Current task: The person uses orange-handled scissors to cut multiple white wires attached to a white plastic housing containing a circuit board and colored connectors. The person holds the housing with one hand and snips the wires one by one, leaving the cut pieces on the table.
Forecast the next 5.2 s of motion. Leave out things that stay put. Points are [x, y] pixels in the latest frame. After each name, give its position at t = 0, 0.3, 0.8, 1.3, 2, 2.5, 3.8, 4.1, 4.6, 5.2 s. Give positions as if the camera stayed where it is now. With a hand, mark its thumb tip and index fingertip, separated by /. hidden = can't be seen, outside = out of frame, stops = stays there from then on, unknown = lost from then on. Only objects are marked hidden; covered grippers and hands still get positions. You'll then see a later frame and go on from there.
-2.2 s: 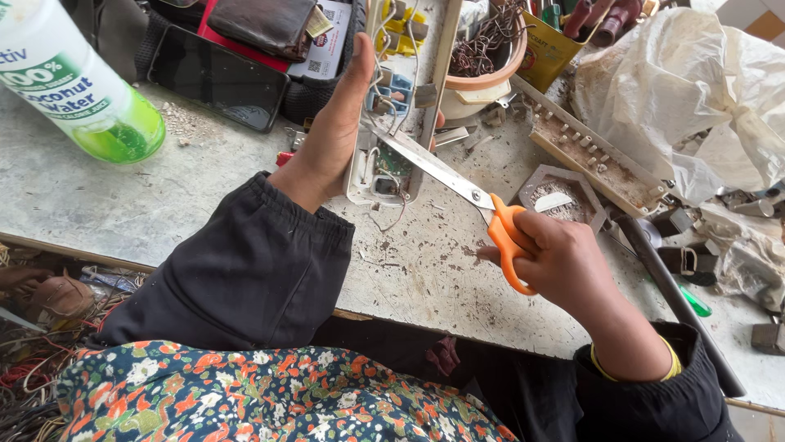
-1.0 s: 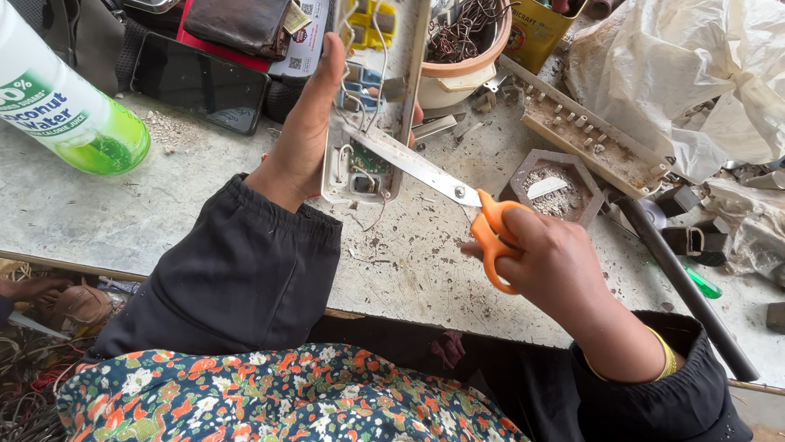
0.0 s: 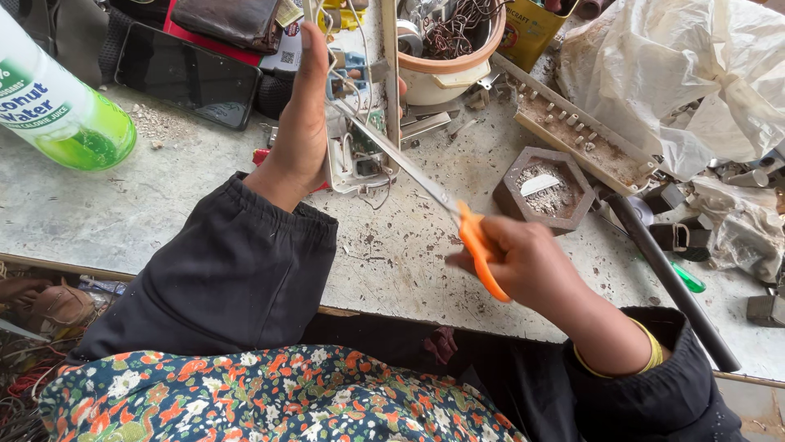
orange-handled scissors: [446, 204] [434, 226] [443, 206] [446, 207] [518, 151] [494, 148] [452, 163] [440, 172] [504, 181] [497, 276]
white plastic housing with circuit board and colored connectors: [353, 37] [358, 37] [331, 28] [352, 153] [404, 137] [456, 196] hidden [468, 195] [430, 202] [433, 230]
left hand: [300, 33]/[389, 41] [295, 32]/[398, 59] [270, 28]/[367, 31] [386, 118]/[403, 134] [395, 167]/[392, 175] [436, 227]/[452, 170] unknown
right hand: [453, 260]/[486, 253] [473, 291]/[478, 296] [471, 286]/[472, 275] [468, 285]/[457, 256] [505, 236]/[501, 204] [484, 229]/[491, 204] [473, 234]/[482, 201] [480, 237]/[493, 199] [472, 205]/[494, 179] [511, 350]/[481, 325]

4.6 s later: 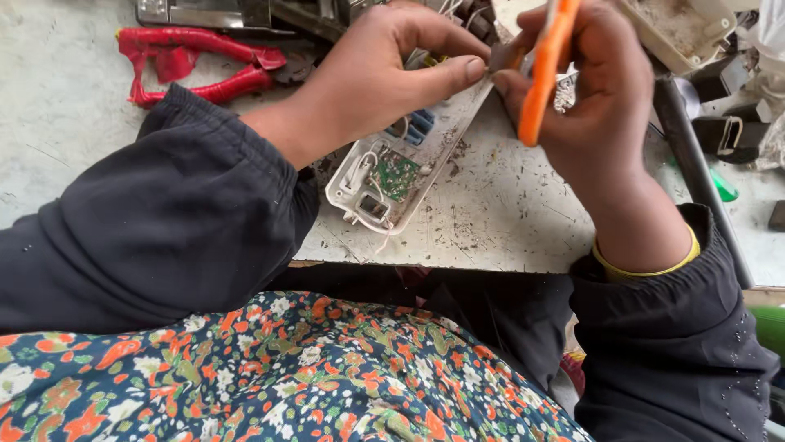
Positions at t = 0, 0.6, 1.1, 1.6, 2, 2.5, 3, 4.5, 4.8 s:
orange-handled scissors: [554, 37] [537, 186] [529, 234] [523, 206] [529, 194] [532, 201] [534, 206] [522, 209] [521, 206]
white plastic housing with circuit board and colored connectors: [435, 86] [439, 127] [470, 124] [469, 129] [481, 131] [482, 138] [487, 135] [481, 146] [479, 145]
small brass metal contact: [500, 58] [479, 72] [511, 97] hidden hidden hidden hidden hidden hidden
left hand: [480, 75]/[486, 54] [457, 73]/[470, 70] [502, 94]/[498, 85] [504, 121]/[497, 114] [513, 138]/[507, 127] [513, 145]/[512, 133] [508, 153]/[510, 140] [505, 166]/[513, 153] [501, 168]/[510, 158]
right hand: [499, 83]/[539, 36] [571, 294]/[509, 244] [569, 324]/[510, 296] [599, 284]/[502, 279] [613, 267]/[515, 282] [612, 267]/[517, 289] [586, 267]/[511, 284] [608, 254]/[501, 295] [608, 249]/[511, 301]

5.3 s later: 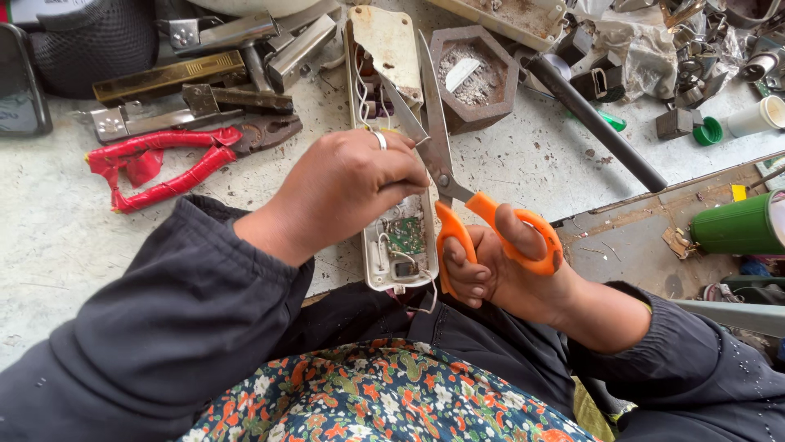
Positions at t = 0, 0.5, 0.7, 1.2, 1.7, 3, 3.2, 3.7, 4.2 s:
orange-handled scissors: [444, 182] [449, 187] [453, 191] [468, 154] [512, 198] [477, 225] [470, 234] [445, 200] [417, 173]
white plastic housing with circuit board and colored connectors: [392, 150] [391, 153] [394, 158] [394, 164] [395, 156] [371, 163] [373, 163] [377, 155] [386, 162]
left hand: [417, 181]/[422, 174] [403, 153]/[409, 141] [405, 157]/[413, 147] [409, 160]/[413, 152] [379, 107]/[376, 91] [339, 119]/[338, 86] [333, 106]/[338, 67] [354, 111]/[363, 63] [364, 126]/[374, 52]
right hand: [513, 204]/[463, 264] [529, 218]/[469, 272] [544, 215]/[467, 277] [514, 202]/[482, 237] [515, 274]/[502, 258] [505, 308]/[486, 281] [534, 312]/[478, 297] [538, 235]/[461, 276] [516, 189]/[442, 255]

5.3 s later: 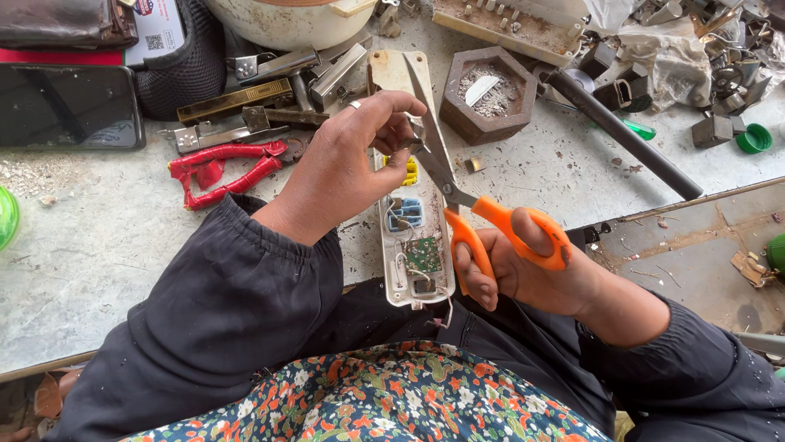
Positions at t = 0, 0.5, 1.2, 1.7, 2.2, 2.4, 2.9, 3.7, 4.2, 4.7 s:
orange-handled scissors: [449, 190] [445, 190] [538, 187] [529, 192] [501, 221] [478, 248] [516, 234] [508, 230] [511, 245] [479, 275]
left hand: [405, 156]/[420, 110] [403, 156]/[418, 113] [424, 157]/[432, 131] [391, 141]/[391, 131] [389, 168]/[383, 153] [386, 169]/[387, 160] [371, 188]/[383, 142] [378, 258]/[372, 122] [374, 263]/[372, 121] [379, 264]/[377, 125]
right hand: [532, 206]/[466, 268] [519, 212]/[470, 259] [613, 246]/[518, 261] [588, 263]/[509, 263] [544, 295]/[491, 279] [511, 324]/[494, 294] [548, 281]/[568, 274] [524, 295]/[529, 287] [559, 286]/[576, 279] [534, 322]/[524, 329]

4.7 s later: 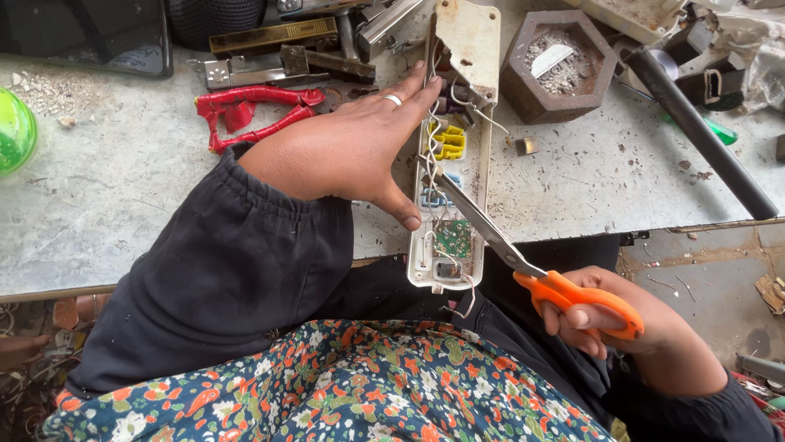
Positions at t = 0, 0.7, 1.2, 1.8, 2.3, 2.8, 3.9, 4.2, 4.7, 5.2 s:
orange-handled scissors: [512, 259] [593, 266] [608, 291] [602, 277] [582, 278] [521, 283] [554, 275] [546, 268] [546, 262] [535, 264]
white plastic housing with circuit board and colored connectors: [455, 145] [457, 144] [461, 141] [467, 145] [464, 150] [466, 151] [461, 155] [462, 157] [468, 158] [469, 161]
left hand: [407, 232]/[428, 77] [415, 230]/[438, 74] [459, 270]/[468, 210] [454, 278]/[482, 198] [468, 291]/[469, 218] [469, 291]/[460, 219] [439, 231]/[433, 212] [430, 236]/[439, 216] [430, 255]/[447, 221] [429, 255]/[444, 213]
right hand: [565, 319]/[551, 323] [627, 323]/[665, 329] [646, 362]/[682, 356] [676, 362]/[695, 333] [639, 336]/[662, 332] [532, 346]/[537, 336] [582, 335]/[601, 319] [572, 329]/[606, 323] [581, 323]/[610, 306] [579, 330]/[574, 319]

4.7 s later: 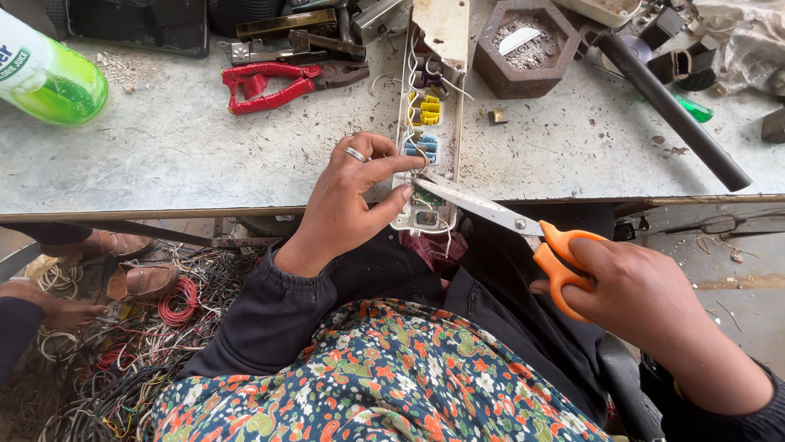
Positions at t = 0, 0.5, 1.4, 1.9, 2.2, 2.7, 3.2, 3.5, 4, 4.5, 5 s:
orange-handled scissors: [520, 223] [513, 229] [517, 217] [504, 220] [503, 227] [502, 221] [521, 202] [510, 199] [479, 230] [506, 223] [501, 214]
white plastic housing with circuit board and colored connectors: [433, 112] [432, 112] [429, 116] [425, 118] [426, 117] [420, 108] [416, 111] [416, 114] [409, 99] [420, 98] [425, 102]
left hand: [405, 194]/[418, 164] [403, 192]/[414, 155] [403, 156]/[396, 153] [410, 163]/[409, 156] [400, 155]/[403, 146] [392, 142]/[398, 137] [426, 240]/[402, 132] [426, 250]/[405, 137] [425, 238]/[361, 118] [422, 226]/[381, 129] [423, 225]/[381, 134]
right hand: [552, 279]/[579, 263] [550, 285]/[551, 282] [549, 275]/[576, 253] [539, 273]/[559, 254] [528, 285]/[529, 269] [531, 281]/[537, 270] [547, 259]/[564, 228] [539, 258]/[557, 227] [517, 284]/[518, 288] [519, 288]/[541, 258] [538, 266]/[555, 239]

